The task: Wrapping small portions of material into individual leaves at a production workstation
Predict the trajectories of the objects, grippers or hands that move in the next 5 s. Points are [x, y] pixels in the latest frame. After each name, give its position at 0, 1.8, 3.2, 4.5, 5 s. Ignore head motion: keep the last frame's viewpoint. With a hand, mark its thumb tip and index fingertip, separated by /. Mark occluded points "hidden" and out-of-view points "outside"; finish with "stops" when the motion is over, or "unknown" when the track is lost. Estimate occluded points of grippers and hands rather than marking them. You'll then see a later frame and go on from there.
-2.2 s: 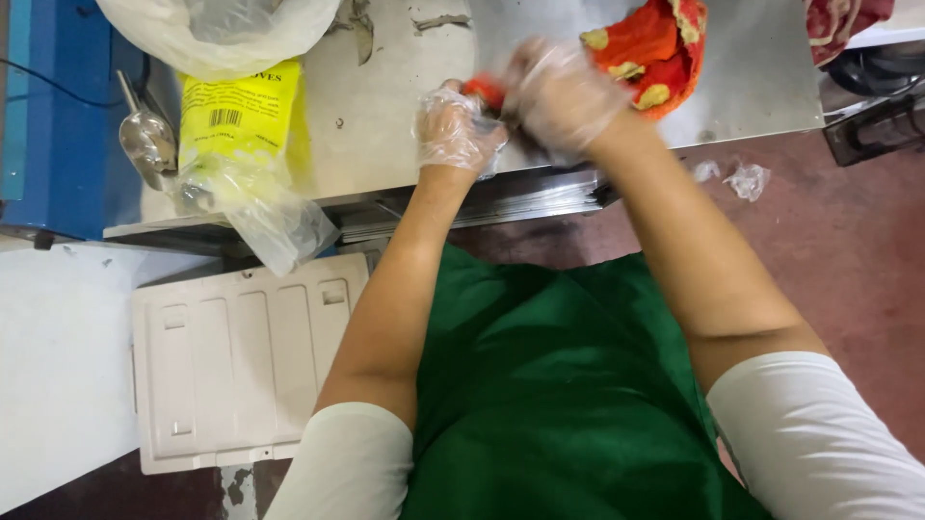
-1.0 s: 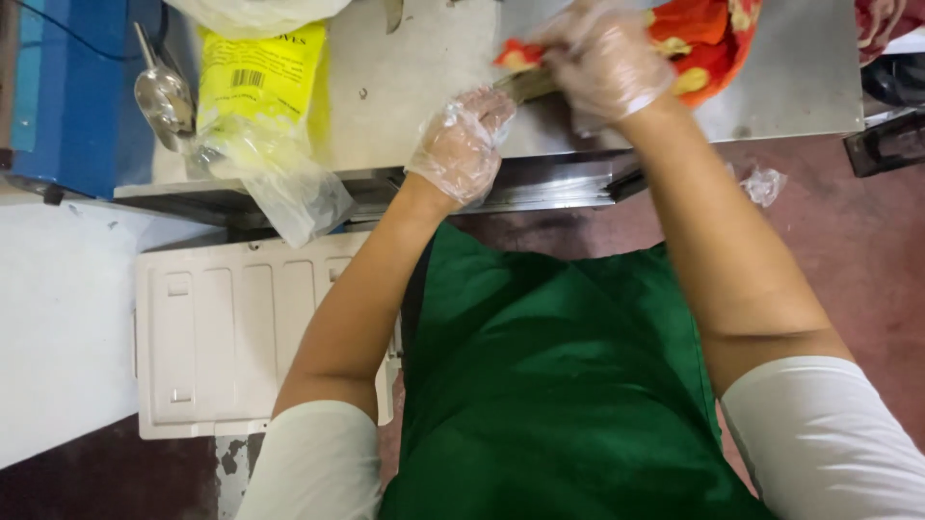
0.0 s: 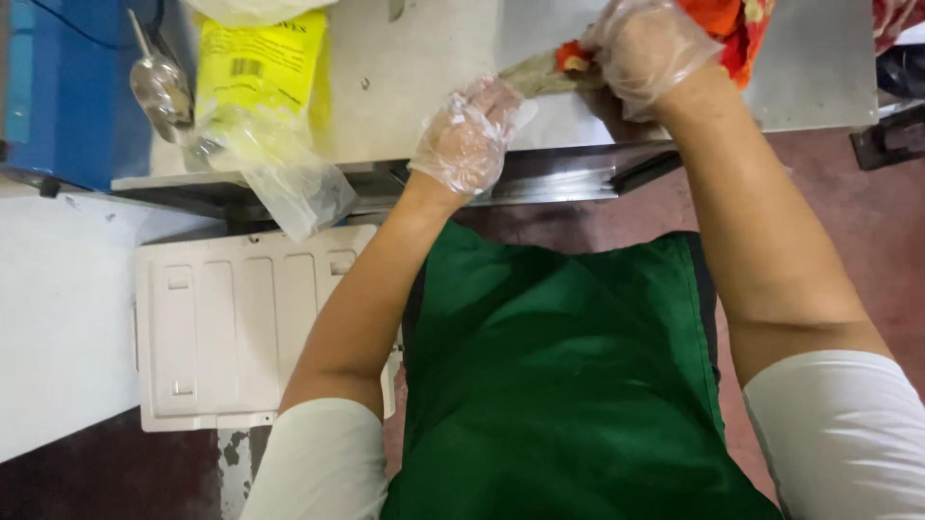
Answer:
orange patterned cloth: [723, 32] [685, 37] [699, 39] [706, 43] [708, 40]
dried olive-green leaf: [541, 77] [510, 73] [531, 68] [549, 54] [541, 10]
left hand: [504, 125]/[511, 103] [479, 72]/[476, 69] [463, 92]/[470, 105] [540, 46]/[521, 70] [487, 22]/[497, 5]
right hand: [549, 69]/[530, 67] [525, 48]/[515, 34] [608, 51]/[594, 47] [615, 75]/[592, 56] [617, 79]/[595, 64]

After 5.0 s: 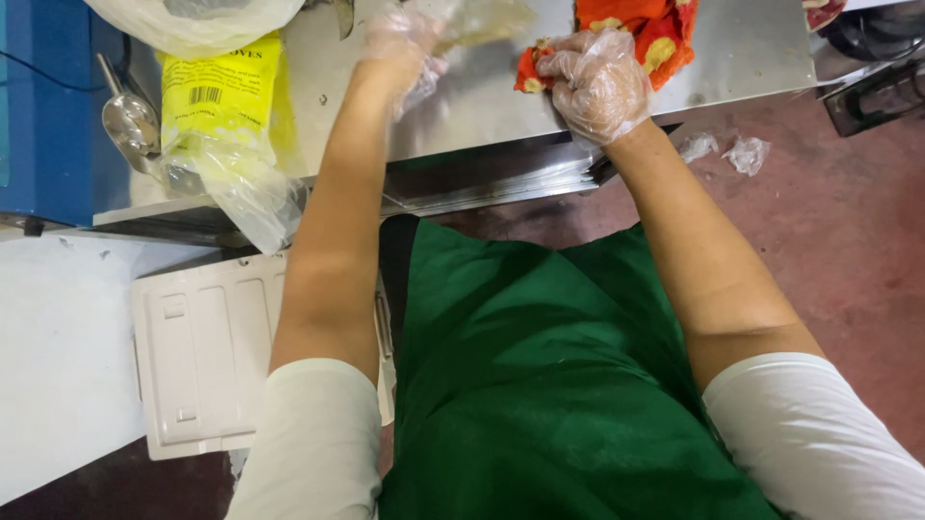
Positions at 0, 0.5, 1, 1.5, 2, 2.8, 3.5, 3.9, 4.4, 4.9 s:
orange patterned cloth: [645, 32] [608, 39] [607, 43] [605, 44] [647, 37] [643, 46] [640, 47] [640, 46] [642, 25] [633, 21]
dried olive-green leaf: [484, 20] [510, 66] [516, 31] [520, 62] [518, 100] [507, 113] [496, 99] [502, 103] [498, 95] [489, 95]
left hand: [434, 36]/[442, 20] [461, 83]/[484, 71] [505, 57]/[504, 45] [482, 50]/[480, 58] [508, 80]/[494, 86] [528, 120]/[502, 114] [527, 96]/[529, 79] [525, 88]/[518, 78] [454, 92]/[453, 89] [466, 86]/[441, 92]
right hand: [565, 77]/[542, 65] [610, 29]/[597, 12] [610, 41]/[590, 18] [609, 40]/[590, 19] [565, 77]/[546, 78] [565, 98]/[552, 96] [557, 117]/[536, 118] [558, 111]/[538, 114] [557, 81]/[530, 92] [536, 85]/[517, 83]

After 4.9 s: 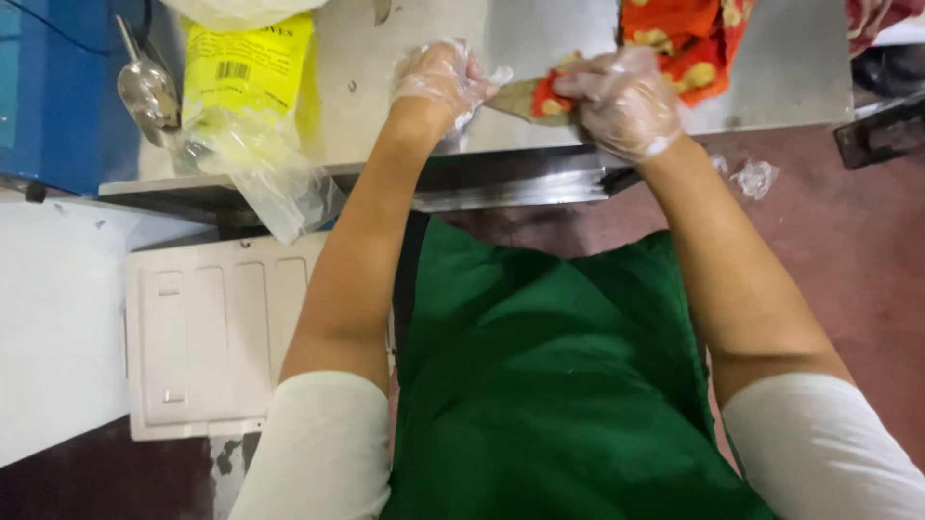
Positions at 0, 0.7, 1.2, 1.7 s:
right hand: [572, 95]/[554, 91] [594, 114]/[576, 98] [562, 124]/[545, 108] [577, 92]/[543, 87]

